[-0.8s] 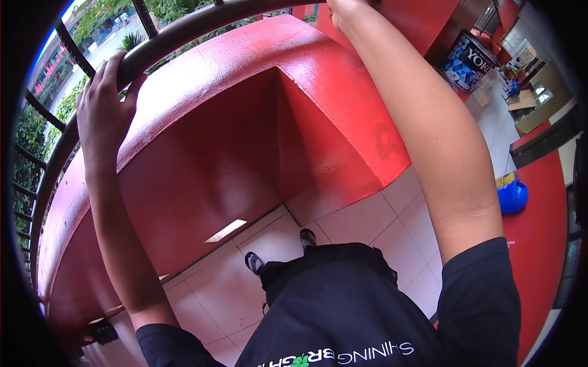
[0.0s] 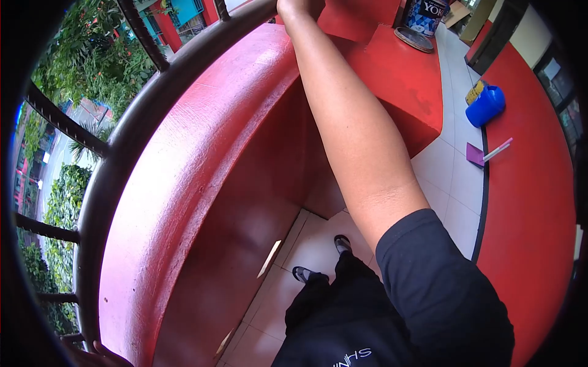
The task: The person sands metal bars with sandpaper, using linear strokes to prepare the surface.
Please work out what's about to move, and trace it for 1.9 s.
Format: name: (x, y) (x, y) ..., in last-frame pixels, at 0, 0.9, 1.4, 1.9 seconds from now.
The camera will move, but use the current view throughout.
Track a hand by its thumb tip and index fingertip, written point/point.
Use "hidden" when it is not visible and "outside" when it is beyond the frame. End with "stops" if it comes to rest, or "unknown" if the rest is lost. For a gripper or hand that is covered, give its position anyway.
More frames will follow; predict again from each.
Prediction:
right hand: outside outside outside outside/(272, 1)

